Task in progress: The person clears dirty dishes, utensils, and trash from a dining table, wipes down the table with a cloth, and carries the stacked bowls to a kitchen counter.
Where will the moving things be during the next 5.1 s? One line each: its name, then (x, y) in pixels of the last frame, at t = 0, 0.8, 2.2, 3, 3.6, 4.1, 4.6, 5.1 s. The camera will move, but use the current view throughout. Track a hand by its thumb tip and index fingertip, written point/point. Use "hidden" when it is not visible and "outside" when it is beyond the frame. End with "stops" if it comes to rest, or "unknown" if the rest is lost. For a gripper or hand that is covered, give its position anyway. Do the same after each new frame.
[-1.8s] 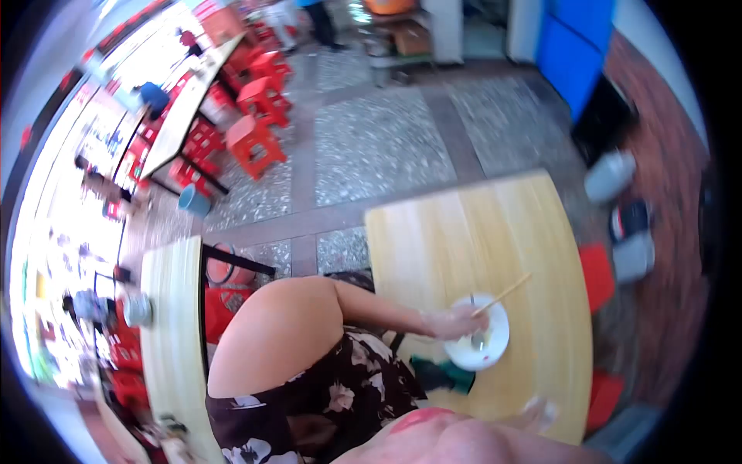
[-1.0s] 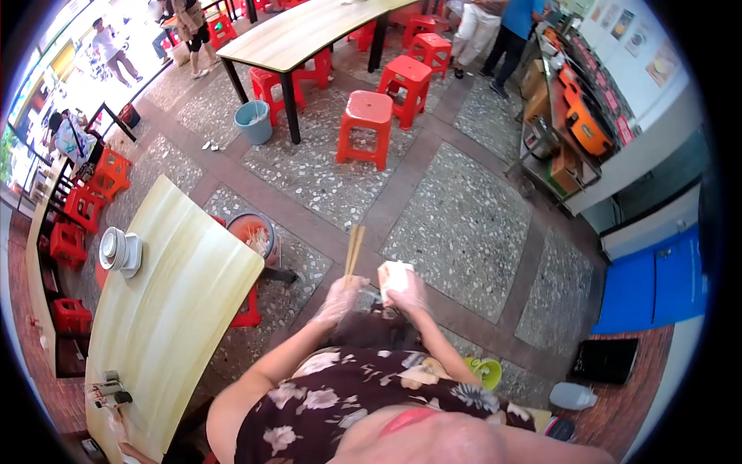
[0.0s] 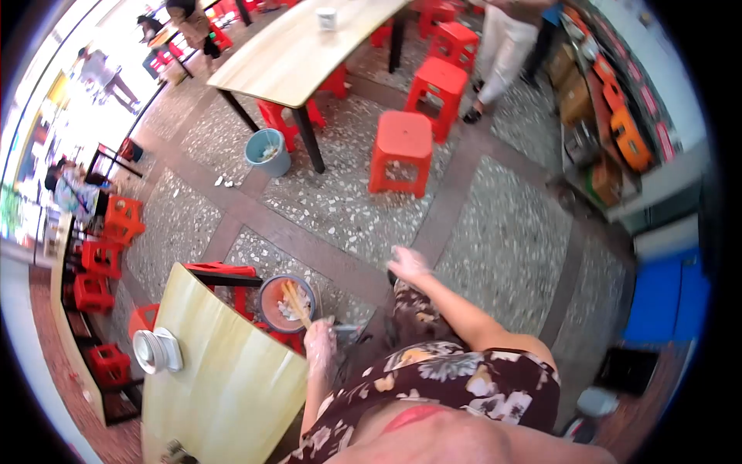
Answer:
wooden chopsticks: (297, 306) (500, 460) (524, 436) (512, 442) (526, 445) (550, 454) outside outside
green and grey cloth: outside outside outside (549, 434) outside outside (486, 462) (526, 388)
white bowl with yellow residue: outside outside (497, 457) (483, 463) (492, 463) outside outside outside
round white plate: hidden hidden (505, 444) (504, 455) (515, 460) hidden hidden hidden
metal spoon: outside outside (500, 454) (485, 458) (494, 458) outside outside outside
left hand: (325, 320)/(332, 325) outside (508, 443)/(506, 443) (506, 450)/(503, 450) (514, 454)/(511, 452) (543, 459)/(540, 458) unknown
right hand: (389, 260)/(394, 248) outside outside (560, 448)/(563, 446) outside outside unknown

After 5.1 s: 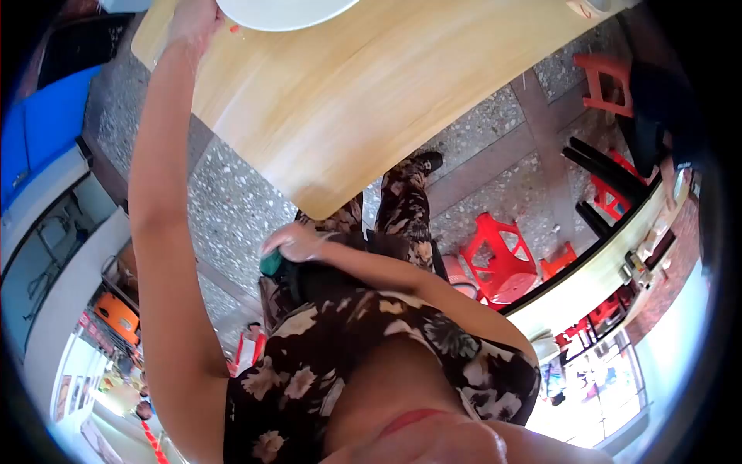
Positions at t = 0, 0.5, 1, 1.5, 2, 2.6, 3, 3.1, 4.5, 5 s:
wooden chopsticks: outside outside (593, 75) (658, 218) (587, 303) (621, 279) (641, 266) (641, 268) (616, 300) (588, 300)
green and grey cloth: (276, 263) (330, 115) (511, 11) (535, 255) (518, 337) (575, 316) hidden hidden (567, 312) (532, 330)
white bowl with yellow residue: (288, 7) outside (487, 5) (623, 263) (563, 325) (595, 305) (616, 290) (616, 290) (590, 317) (567, 318)
round white plate: hidden outside outside (627, 252) (609, 278) (595, 297) (609, 287) (608, 288) (581, 314) (558, 313)
metal spoon: outside outside (518, 17) (630, 285) (571, 333) (601, 316) (619, 300) (619, 301) (591, 325) (571, 328)
left hand: outside/(223, 1) outside outside (632, 231)/(628, 227) (578, 300)/(574, 299) (610, 282)/(607, 281) (631, 265)/(629, 262) (630, 266)/(628, 263) (606, 296)/(606, 291) (580, 300)/(578, 295)
right hand: (315, 214)/(291, 210) (354, 133)/(353, 109) (521, 43)/(517, 42) (555, 270)/(550, 262) (524, 346)/(522, 346) (575, 313)/(576, 315) (600, 279)/(606, 277) (599, 283)/(604, 282) (563, 321)/(562, 321) (454, 360)/(450, 359)

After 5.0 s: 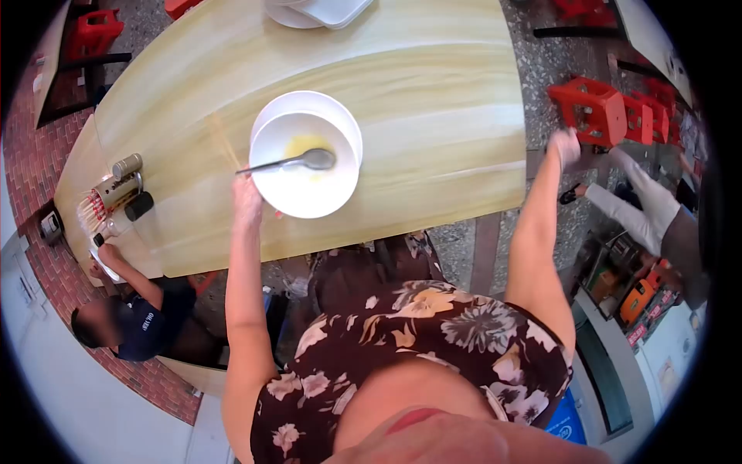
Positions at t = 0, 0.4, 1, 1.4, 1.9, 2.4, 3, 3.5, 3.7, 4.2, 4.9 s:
wooden chopsticks: (226, 145) (289, 92) outside outside hidden (135, 18) outside (216, 7) (235, 20) (292, 60) (292, 68)
green and grey cloth: (392, 92) (471, 93) (476, 106) stops
white bowl with yellow residue: (304, 164) (364, 108) (369, 105) (369, 105) (369, 105) (369, 105) (369, 105) (369, 105) (369, 105) hidden hidden
round white plate: (306, 104) (355, 61) (356, 71) stops
metal spoon: (294, 161) (359, 105) (354, 93) (356, 85) outside outside outside outside outside (394, 123) (390, 123)
stack of white bowls with broth and spoons: outside outside outside outside outside outside outside outside outside (373, 102) (365, 105)
left hand: (260, 165)/(264, 162) (312, 112)/(313, 121) outside outside outside (183, 26)/(178, 18) (209, 6)/(210, 11) outside outside (301, 84)/(319, 103) (301, 94)/(317, 120)
right hand: (557, 124)/(558, 122) (486, 116)/(483, 94) (349, 10)/(357, 7) (364, 90)/(372, 97) outside (696, 176)/(698, 182) outside outside outside (419, 71)/(418, 80) (401, 70)/(404, 76)

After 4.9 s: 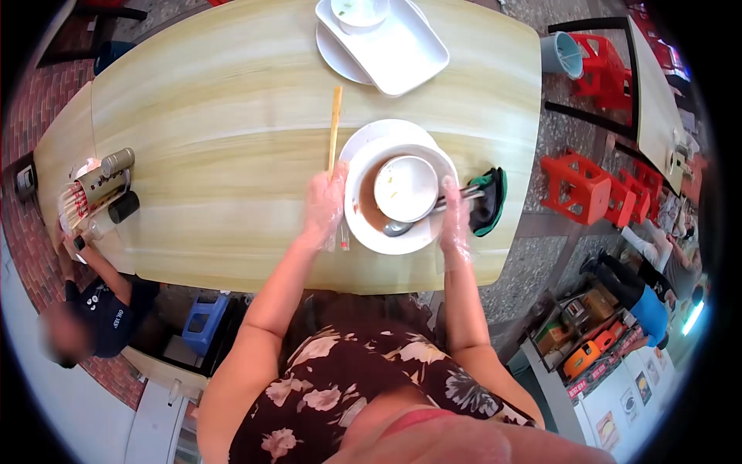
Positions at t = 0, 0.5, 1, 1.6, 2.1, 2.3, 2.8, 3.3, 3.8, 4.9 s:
wooden chopsticks: (335, 128) (314, 8) (314, 34) (315, 70) (324, 125) (407, 167) (555, 265) hidden hidden hidden
green and grey cloth: (488, 201) (488, 201) (488, 201) (488, 201) (488, 201) (488, 201) (488, 201) (488, 201) (443, 99) (531, 38)
metal spoon: (417, 218) (431, 63) (426, 57) (439, 169) (427, 215) (430, 215) hidden hidden hidden hidden
stack of white bowls with broth and spoons: (400, 195) (396, 39) (395, 37) (413, 141) (407, 200) stops
white rectangular tray stacked with plate and small dish: (385, 42) (385, 42) (324, 35) (337, 64) (382, 120) (377, 125) stops
left hand: (339, 162)/(347, 192) (326, 19)/(336, 46) (311, 17)/(313, 34) (330, 99)/(337, 119) (336, 165)/(344, 168) (321, 168)/(325, 169) (541, 276)/(535, 258) (484, 280)/(492, 262) (355, 280)/(356, 274) (349, 156)/(332, 146)
right hand: (446, 175)/(440, 170) (453, 6)/(455, 32) outside (496, 95)/(454, 87) (478, 163)/(440, 160) (495, 176)/(488, 170) (537, 274)/(535, 254) (528, 175)/(539, 169) (459, 117)/(441, 105) (530, 54)/(527, 45)

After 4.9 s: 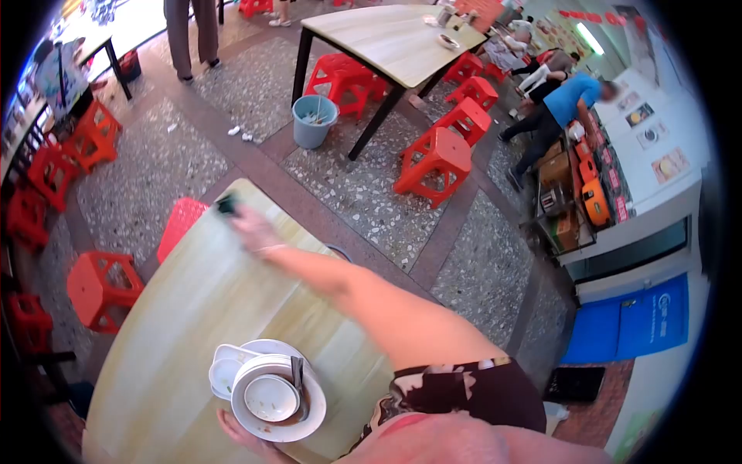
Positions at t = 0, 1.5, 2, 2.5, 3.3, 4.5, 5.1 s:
green and grey cloth: (227, 206) (418, 346) (527, 257) (562, 185) (549, 111) (543, 74) (543, 77)
stack of white bowls with broth and spoons: (274, 398) (395, 391) (532, 278) (564, 182) (551, 102) (539, 67) (541, 67)
white rectangular tray stacked with plate and small dish: (230, 369) (329, 366) (488, 263) (536, 169) (534, 93) (530, 64) (534, 64)
left hand: (220, 408)/(217, 405) (325, 369)/(332, 365) (502, 254)/(496, 259) (537, 158)/(533, 171) (538, 88)/(536, 95) (529, 62)/(527, 67) (536, 61)/(536, 65)
right hand: (233, 226)/(229, 218) (424, 351)/(398, 364) (536, 256)/(517, 267) (566, 179)/(555, 179) (551, 107)/(545, 106) (545, 71)/(541, 71) (544, 74)/(540, 74)

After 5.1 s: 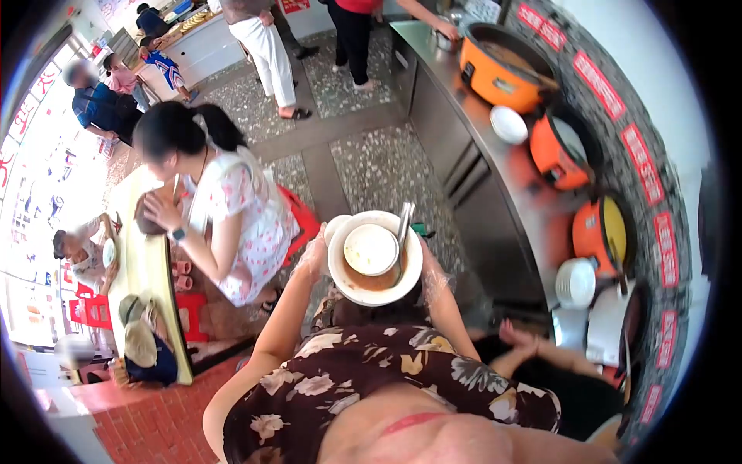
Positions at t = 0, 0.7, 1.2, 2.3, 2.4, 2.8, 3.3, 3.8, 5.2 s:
green and grey cloth: (420, 230) (359, 36) (326, 9) outside outside outside outside outside outside
stack of white bowls with broth and spoons: (374, 258) (337, 54) (313, 21) outside outside outside outside outside outside
white rectangular tray stacked with plate and small dish: (334, 229) (312, 48) (293, 20) outside outside outside outside hidden hidden
left hand: (323, 223)/(343, 230) (305, 49)/(316, 56) (289, 21)/(294, 28) outside outside outside outside outside outside
right hand: (413, 234)/(399, 240) (355, 35)/(350, 44) (324, 5)/(326, 18) outside outside outside outside outside outside

